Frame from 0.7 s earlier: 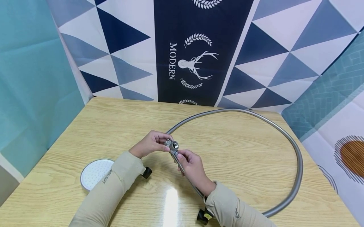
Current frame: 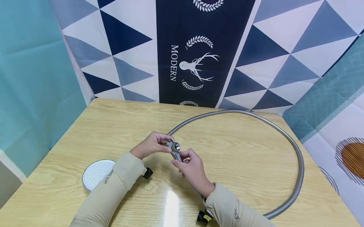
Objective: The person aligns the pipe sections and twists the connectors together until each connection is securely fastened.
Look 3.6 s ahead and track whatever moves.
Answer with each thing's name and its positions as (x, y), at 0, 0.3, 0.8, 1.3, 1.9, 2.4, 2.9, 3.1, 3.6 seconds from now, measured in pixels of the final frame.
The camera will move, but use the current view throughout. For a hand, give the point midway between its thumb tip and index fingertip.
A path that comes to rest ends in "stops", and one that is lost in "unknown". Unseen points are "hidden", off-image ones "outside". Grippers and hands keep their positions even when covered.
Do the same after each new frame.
chrome angle valve fitting: (175, 147) (174, 147) (174, 147) (174, 147) (174, 146) (172, 148) (171, 152) stops
left hand: (180, 147) (180, 147) (179, 148) (180, 148) (180, 147) (179, 149) (177, 154) (176, 156) (176, 158)
right hand: (180, 158) (180, 158) (180, 159) (180, 156) (181, 159) (181, 161) (181, 172) stops

